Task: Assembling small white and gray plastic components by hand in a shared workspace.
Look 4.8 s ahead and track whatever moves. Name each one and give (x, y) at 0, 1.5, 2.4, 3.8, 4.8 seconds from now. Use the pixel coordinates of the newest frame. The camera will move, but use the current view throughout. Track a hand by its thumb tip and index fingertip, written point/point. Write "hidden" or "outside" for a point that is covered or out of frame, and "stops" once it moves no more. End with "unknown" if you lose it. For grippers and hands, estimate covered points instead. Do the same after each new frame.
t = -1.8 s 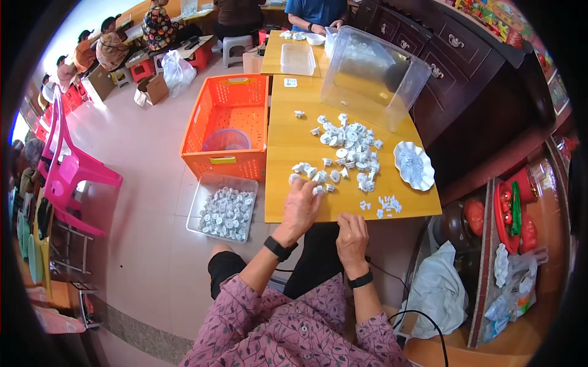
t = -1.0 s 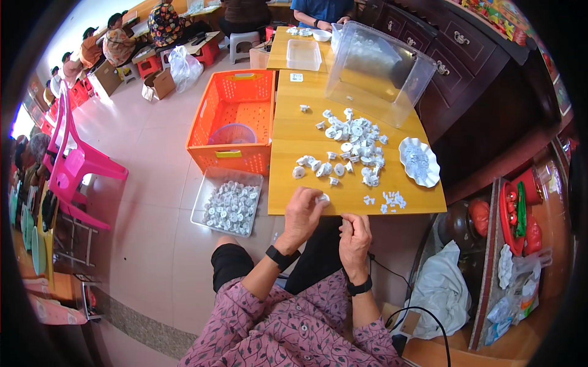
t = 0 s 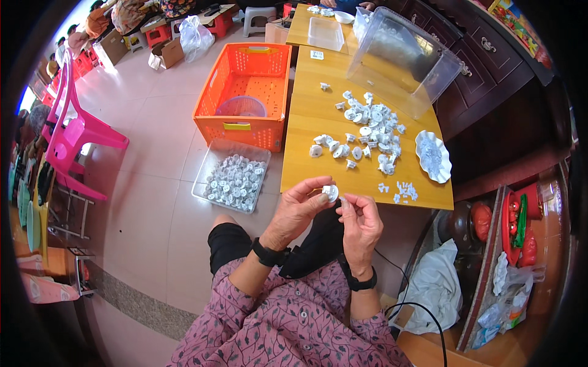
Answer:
white round plastic component: (331, 192) (331, 202) (331, 207) (328, 204) (324, 204)
left hand: (322, 195)/(328, 178) (328, 214)/(331, 193) (327, 218)/(332, 198) (324, 216)/(327, 198) (322, 214)/(328, 197)
right hand: (345, 202)/(346, 197) (342, 207)/(348, 197) (340, 208)/(346, 196) (335, 207)/(337, 210) (328, 204)/(330, 206)

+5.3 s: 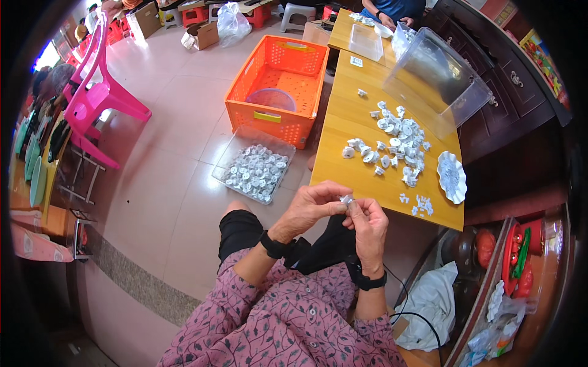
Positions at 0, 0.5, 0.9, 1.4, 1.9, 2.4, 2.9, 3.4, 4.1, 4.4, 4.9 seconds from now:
white round plastic component: (346, 199) (310, 176) hidden hidden hidden hidden hidden hidden hidden hidden hidden
white round plastic component: (379, 171) (379, 171) (379, 171) (379, 171) (379, 171) (379, 171) (379, 171) (379, 171) (379, 171) (372, 173) (361, 177)
left hand: (343, 205)/(349, 192) (308, 177)/(311, 168) (254, 153)/(251, 152) (316, 170)/(318, 163) (324, 178)/(323, 171) (323, 177)/(324, 171) (327, 179)/(326, 173) (324, 182)/(325, 174) (373, 178)/(377, 166) (375, 180)/(376, 176) (359, 189)/(363, 182)
right hand: (353, 202)/(351, 205) (349, 208)/(350, 210) (354, 213)/(355, 215) (361, 211)/(362, 214) (366, 210)/(367, 213) (361, 211)/(362, 214) (361, 214)/(362, 216) (384, 206)/(386, 207) (397, 203)/(398, 196) (392, 200)/(394, 192) (374, 204)/(379, 198)

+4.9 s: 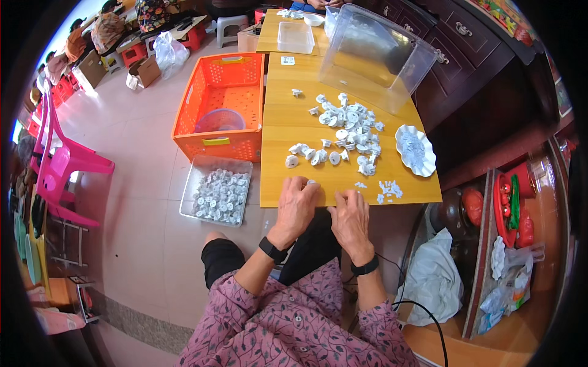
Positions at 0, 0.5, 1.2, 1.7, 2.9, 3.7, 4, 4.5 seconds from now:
white round plastic component: (311, 183) (310, 190) (305, 201) (307, 205) (309, 209) (308, 210) (307, 215) (302, 214)
left hand: (315, 194)/(317, 186) (312, 199)/(309, 182) (297, 204)/(304, 188) (303, 205)/(304, 199) (307, 215)/(307, 199) (307, 219)/(308, 201) (308, 223)/(311, 207) (303, 220)/(305, 206)
right hand: (335, 204)/(338, 196) (336, 208)/(335, 207) (324, 208)/(325, 204) (319, 209)/(321, 206) (319, 213)/(322, 210) (317, 216)/(322, 214) (316, 218)/(322, 218) (312, 218)/(317, 217)

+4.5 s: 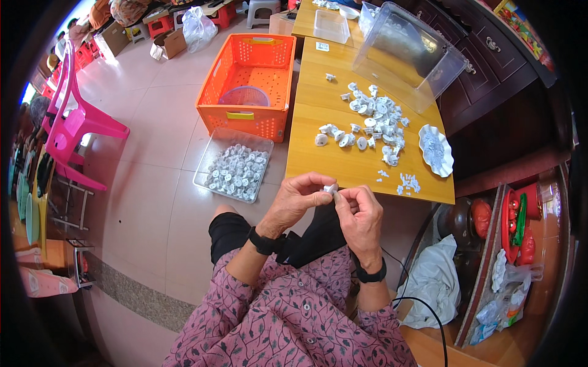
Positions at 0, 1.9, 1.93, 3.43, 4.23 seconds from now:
white round plastic component: (321, 139) (321, 139) (321, 139) (329, 180) (336, 182)
left hand: (329, 197)/(332, 183) (291, 158)/(288, 153) (296, 157)/(294, 152) (324, 173)/(328, 171) (330, 185)/(335, 171)
right hand: (338, 196)/(343, 196) (350, 197)/(353, 196) (353, 197)/(355, 196) (371, 193)/(373, 192) (347, 194)/(347, 189)

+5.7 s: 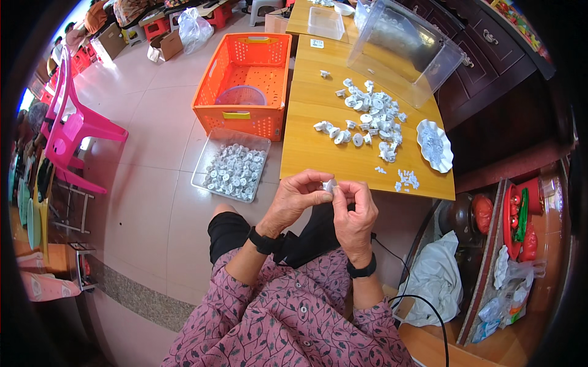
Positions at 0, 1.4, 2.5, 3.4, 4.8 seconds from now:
left hand: (327, 196)/(330, 178) (322, 195)/(326, 180) (212, 156)/(213, 158) (282, 171)/(278, 163) (309, 168)/(306, 163)
right hand: (338, 189)/(341, 187) (339, 188)/(344, 186) outside outside unknown

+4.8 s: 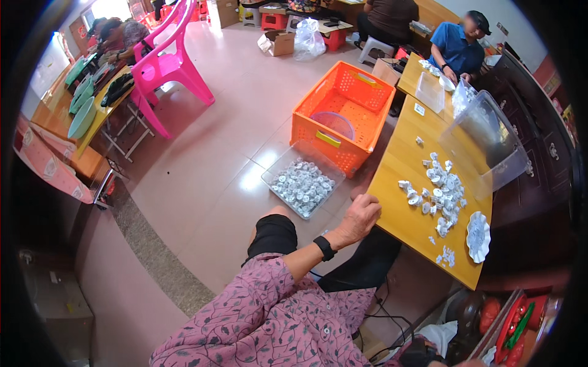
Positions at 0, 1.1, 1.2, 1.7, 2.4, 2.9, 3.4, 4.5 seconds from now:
white round plastic component: (403, 184) (403, 184) (401, 182) (373, 191) hidden hidden (386, 235) (388, 238)
left hand: (379, 213)/(379, 208) (375, 213)/(377, 207) (375, 213)/(376, 207) (374, 214)/(376, 207) (374, 208)/(374, 199) (384, 227)/(387, 230) (386, 233)/(389, 235) (389, 236)/(394, 234)

